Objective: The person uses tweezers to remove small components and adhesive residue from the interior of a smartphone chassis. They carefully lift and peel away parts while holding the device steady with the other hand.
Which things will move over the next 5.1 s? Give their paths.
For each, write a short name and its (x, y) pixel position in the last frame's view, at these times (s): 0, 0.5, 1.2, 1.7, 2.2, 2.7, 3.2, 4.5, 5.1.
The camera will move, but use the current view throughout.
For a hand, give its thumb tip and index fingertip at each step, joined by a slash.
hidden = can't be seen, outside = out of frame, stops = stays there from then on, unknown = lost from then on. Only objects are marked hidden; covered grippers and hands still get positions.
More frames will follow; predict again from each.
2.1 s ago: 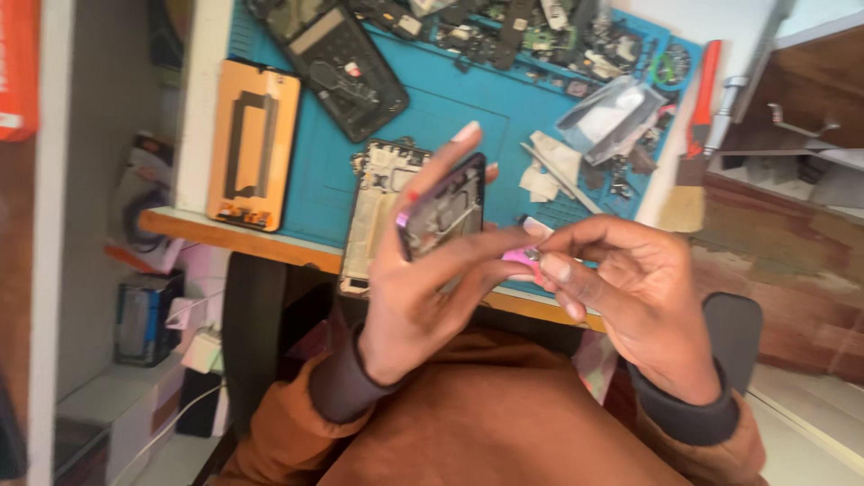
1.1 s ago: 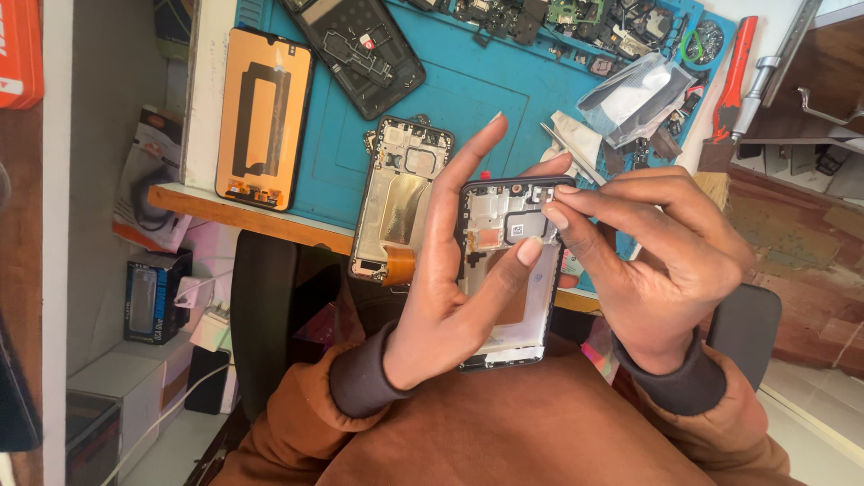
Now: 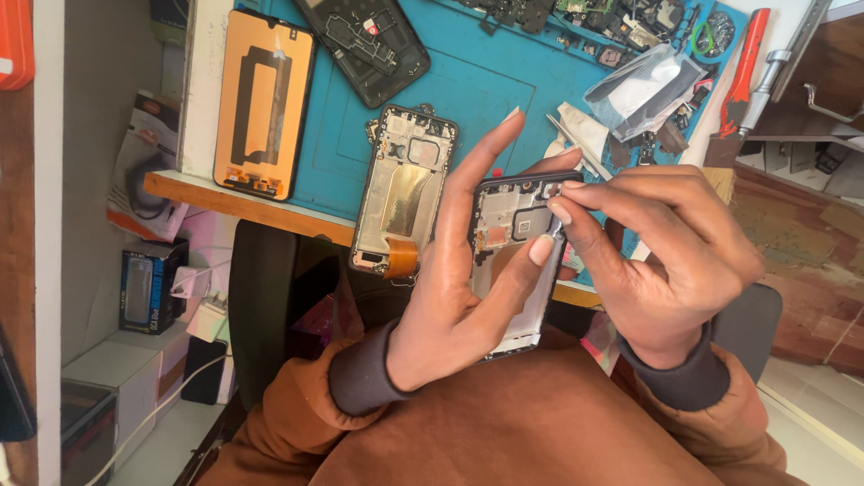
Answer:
purple-edged smartphone chassis: (520, 262) (520, 260) (519, 285) (521, 280) (521, 272) (522, 263) (503, 271) (528, 250) (518, 278)
tiny metal phone component: (552, 192) (551, 192) (580, 208) (565, 211) (561, 209) (558, 202) hidden hidden hidden
left hand: (540, 244)/(501, 136) (546, 241)/(512, 145) (529, 246)/(519, 152) (534, 252)/(514, 164) (541, 254)/(519, 169) (546, 250)/(525, 167) (523, 235)/(499, 154) (537, 243)/(514, 177) (532, 230)/(523, 161)
right hand: (557, 197)/(587, 185) (558, 196)/(585, 183) (594, 213)/(621, 208) (574, 222)/(602, 211) (574, 219)/(598, 207) (564, 203)/(591, 199) (556, 232)/(581, 193) (567, 234)/(565, 218) (555, 252)/(565, 195)

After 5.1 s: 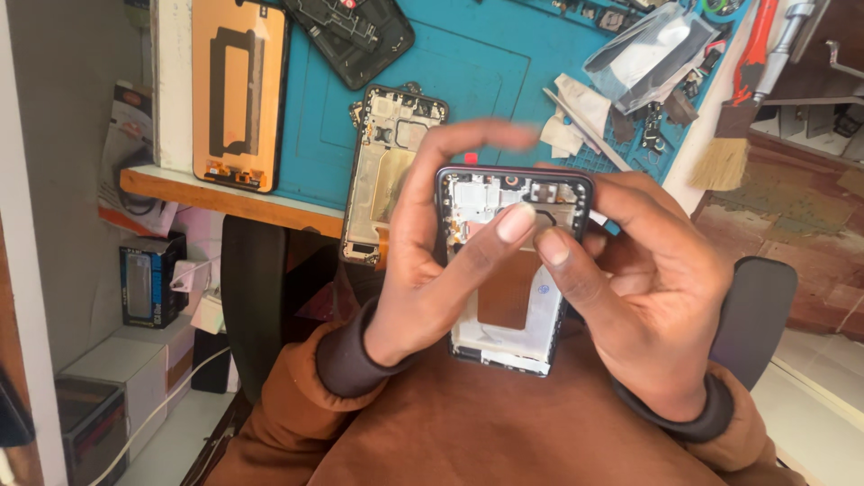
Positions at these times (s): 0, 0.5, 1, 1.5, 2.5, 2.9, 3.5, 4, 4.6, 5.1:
left hand: (520, 216)/(510, 139) (531, 225)/(488, 219) (550, 267)/(528, 252) (541, 260)/(542, 245) (533, 234)/(495, 225) (531, 247)/(530, 237) (528, 243)/(527, 230) (528, 215)/(485, 226) (536, 240)/(545, 227) (526, 215)/(483, 223)
right hand: (548, 238)/(559, 174) (569, 251)/(581, 190) (592, 242)/(579, 208) (578, 238)/(566, 209) (567, 230)/(560, 200) (570, 230)/(557, 215) (562, 219)/(550, 213) (558, 214)/(550, 210) (558, 222)/(557, 212) (558, 218)/(545, 199)

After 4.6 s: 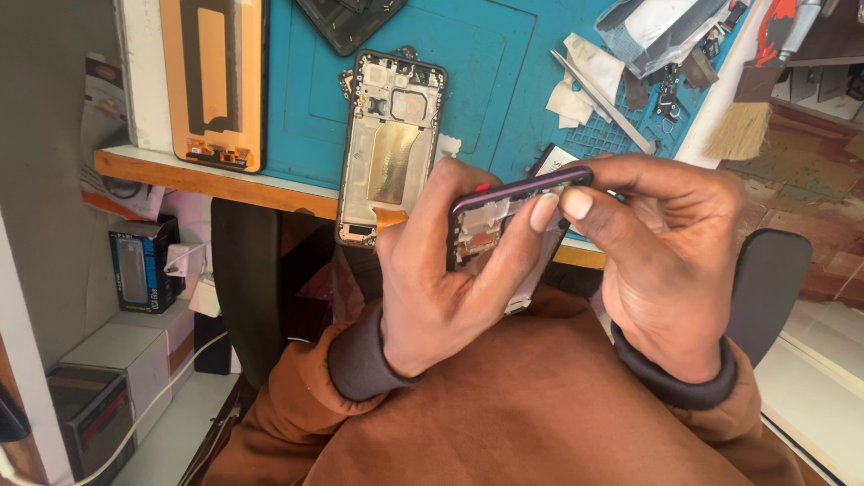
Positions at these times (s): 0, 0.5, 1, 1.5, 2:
left hand: (546, 215)/(557, 201) (535, 188)/(488, 197) (545, 216)/(548, 200) (536, 193)/(492, 198) (530, 180)/(487, 193)
right hand: (571, 195)/(569, 184) (570, 191)/(556, 170) (572, 196)/(567, 182) (560, 185)/(551, 178) (575, 197)/(560, 166)

